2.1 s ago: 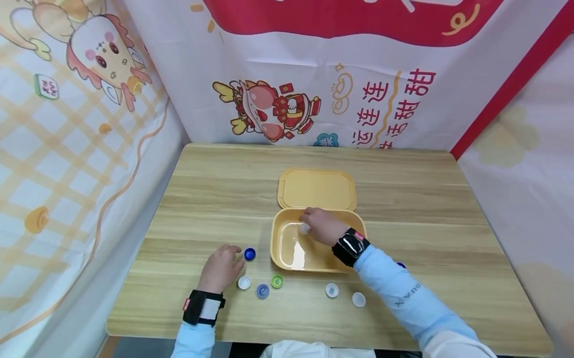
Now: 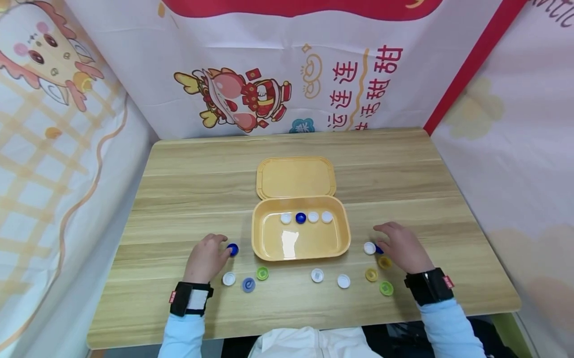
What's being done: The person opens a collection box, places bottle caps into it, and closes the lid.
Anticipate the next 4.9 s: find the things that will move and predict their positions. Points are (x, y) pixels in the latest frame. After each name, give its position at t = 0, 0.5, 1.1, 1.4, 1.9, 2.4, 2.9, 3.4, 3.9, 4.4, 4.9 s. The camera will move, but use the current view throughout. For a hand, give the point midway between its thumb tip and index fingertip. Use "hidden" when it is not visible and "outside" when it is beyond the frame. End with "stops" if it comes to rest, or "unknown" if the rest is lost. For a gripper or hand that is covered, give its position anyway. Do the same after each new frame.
dark blue bottle cap: (379, 249) (381, 246) (380, 245) (381, 244) (380, 231) (350, 214) (310, 210) (275, 221) (267, 225) stops
right hand: (371, 236) (371, 245) (370, 246) (371, 245) (369, 230) (338, 216) (300, 213) (270, 223) (262, 226) stops

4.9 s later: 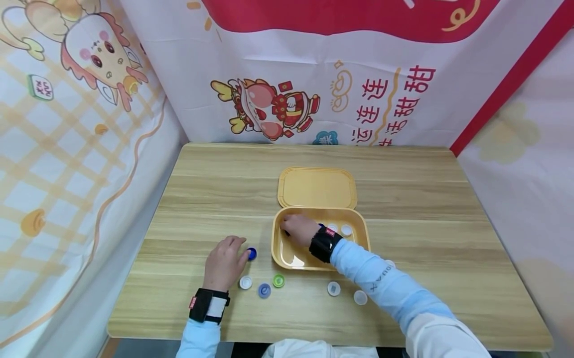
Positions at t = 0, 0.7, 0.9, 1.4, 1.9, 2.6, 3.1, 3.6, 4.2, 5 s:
dark blue bottle cap: (251, 254) (251, 254) (251, 254) (251, 254) (251, 254) (251, 253) (252, 253) (253, 253) (262, 236) (332, 236)
left hand: (244, 245) (245, 246) (246, 246) (248, 244) (250, 243) (253, 246) (254, 250) (254, 253) (264, 234) (331, 233)
right hand: (282, 232) (293, 221) (303, 219) (332, 221) (358, 230) (378, 243) (378, 248) (378, 249) (381, 251) (387, 255)

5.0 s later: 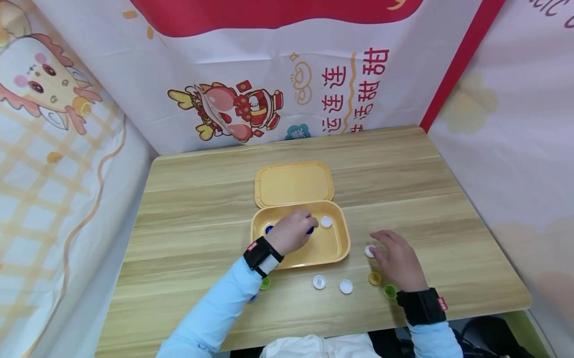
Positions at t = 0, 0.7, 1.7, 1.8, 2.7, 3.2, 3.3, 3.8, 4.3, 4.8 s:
dark blue bottle cap: (310, 231) (331, 237) hidden hidden hidden (330, 235) stops
left hand: (308, 229) (327, 235) (328, 236) (329, 236) (329, 233) (308, 227) (300, 227) (252, 231) (224, 247) (225, 252)

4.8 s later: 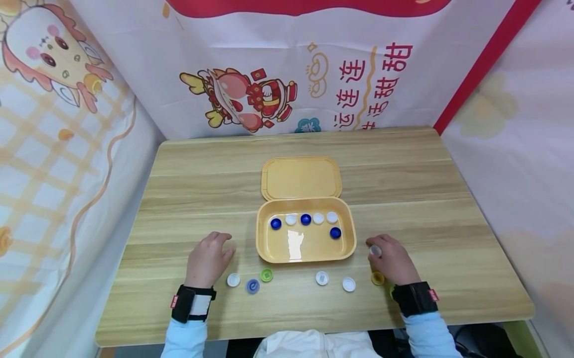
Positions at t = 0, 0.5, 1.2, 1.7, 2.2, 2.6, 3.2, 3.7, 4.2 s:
white bottle cap: (375, 251) (376, 251) (379, 240) (353, 221) (301, 217) (270, 227) hidden hidden hidden
left hand: (230, 243) (230, 244) (229, 245) (229, 248) (226, 252) (222, 255) (222, 258) stops
right hand: (363, 248) (364, 249) (365, 237) (339, 220) (291, 218) (270, 233) (265, 241) stops

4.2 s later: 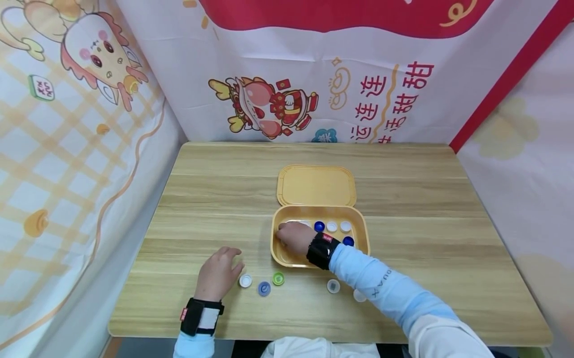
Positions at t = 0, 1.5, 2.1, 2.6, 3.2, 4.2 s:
yellow bottle cap: hidden hidden (407, 275) (407, 273) (408, 275) (389, 233)
left hand: (238, 259) (252, 254) (257, 248) (255, 249) stops
right hand: (280, 242) (362, 226) (398, 254) (397, 270) (395, 274) (375, 233)

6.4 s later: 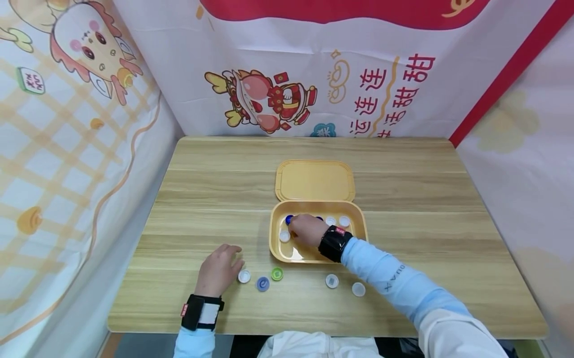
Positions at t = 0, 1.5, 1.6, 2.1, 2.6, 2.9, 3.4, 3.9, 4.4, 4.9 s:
white bottle cap: (244, 276) (244, 276) (244, 276) (244, 274) (246, 273) (246, 273) (246, 268) (260, 241) (305, 228) (323, 227)
left hand: (239, 256) (242, 265) (243, 267) (247, 268) (250, 271) (250, 272) (249, 267) (267, 239) (308, 228) (325, 226)
right hand: (292, 236) (311, 210) (318, 208) (360, 216) (379, 235) (379, 240) (378, 242) (385, 247) (390, 249) (392, 251)

